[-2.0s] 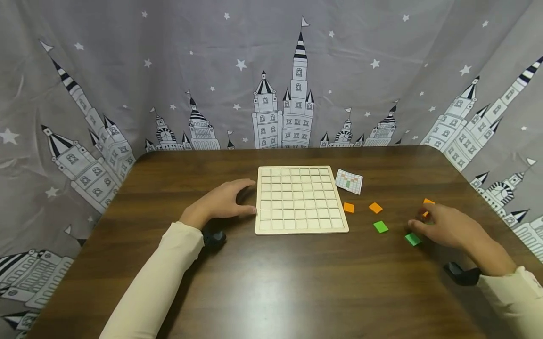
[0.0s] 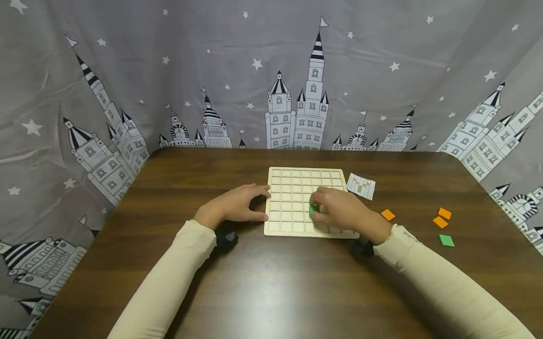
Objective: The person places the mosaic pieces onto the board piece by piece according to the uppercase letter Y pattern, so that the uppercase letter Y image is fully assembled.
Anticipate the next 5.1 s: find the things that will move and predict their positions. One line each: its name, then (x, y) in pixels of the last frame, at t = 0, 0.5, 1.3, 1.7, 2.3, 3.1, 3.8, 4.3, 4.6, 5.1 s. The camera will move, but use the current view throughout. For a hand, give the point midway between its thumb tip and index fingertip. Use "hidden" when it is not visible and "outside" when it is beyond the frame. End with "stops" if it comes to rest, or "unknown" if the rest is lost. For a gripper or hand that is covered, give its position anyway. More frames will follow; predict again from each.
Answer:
green square mosaic tile: (446, 241) (446, 241) (446, 241) (446, 241) (446, 241) (446, 241) (440, 239) (409, 212) (363, 196) (310, 198)
right hand: (303, 211) (297, 217) (298, 219) (318, 211) (418, 231) (430, 239) (427, 239) (396, 213) (352, 197) (300, 199)

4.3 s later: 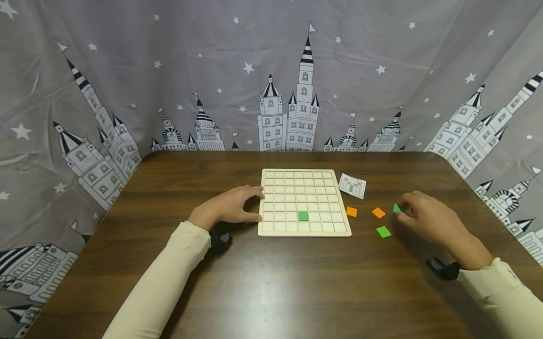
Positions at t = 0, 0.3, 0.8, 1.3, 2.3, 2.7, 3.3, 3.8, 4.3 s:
green square mosaic tile: (397, 209) (354, 195) (303, 198) (298, 201) (300, 207) stops
right hand: (386, 210) (343, 196) (292, 199) (288, 205) (291, 210) (293, 210) (302, 197) (369, 216) (367, 228)

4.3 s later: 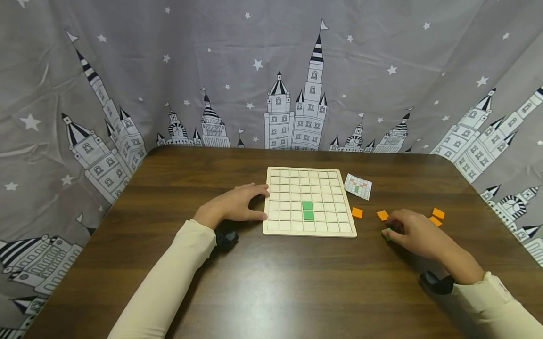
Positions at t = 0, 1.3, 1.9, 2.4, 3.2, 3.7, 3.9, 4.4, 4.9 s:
lime green square mosaic tile: (386, 234) (394, 233) (383, 216) (328, 188) (305, 196) stops
right hand: (373, 229) (380, 236) (370, 218) (317, 190) (292, 197) (293, 197) (293, 196) (339, 202) (363, 213)

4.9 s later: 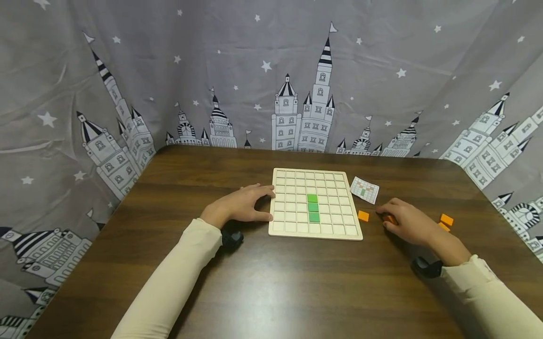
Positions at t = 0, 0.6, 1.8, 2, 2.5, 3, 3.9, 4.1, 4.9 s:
orange square mosaic tile: (389, 218) (389, 221) (302, 174) (292, 176) (289, 181) stops
right hand: (369, 217) (377, 222) (291, 179) (280, 181) (279, 185) (279, 184) (283, 178) (297, 178) (353, 217)

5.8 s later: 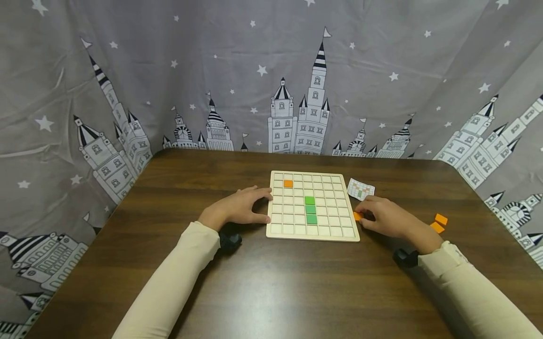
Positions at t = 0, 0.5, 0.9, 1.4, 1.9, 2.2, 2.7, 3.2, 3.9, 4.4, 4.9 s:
orange square mosaic tile: (358, 217) (363, 213) (363, 189) (321, 172) (296, 189) stops
right hand: (347, 218) (352, 215) (352, 191) (311, 177) (287, 192) (287, 194) (289, 195) (286, 194) (292, 184) (357, 189) (413, 215)

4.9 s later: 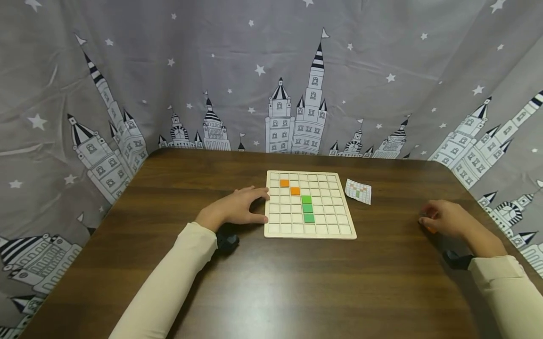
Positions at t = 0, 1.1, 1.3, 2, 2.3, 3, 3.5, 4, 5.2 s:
orange square mosaic tile: (430, 225) (430, 225) (431, 225) (400, 198) (374, 182) (318, 184) (314, 191) stops
right hand: (409, 215) (419, 227) (419, 226) (389, 201) (363, 184) (307, 187) (304, 192) (304, 194) (400, 209)

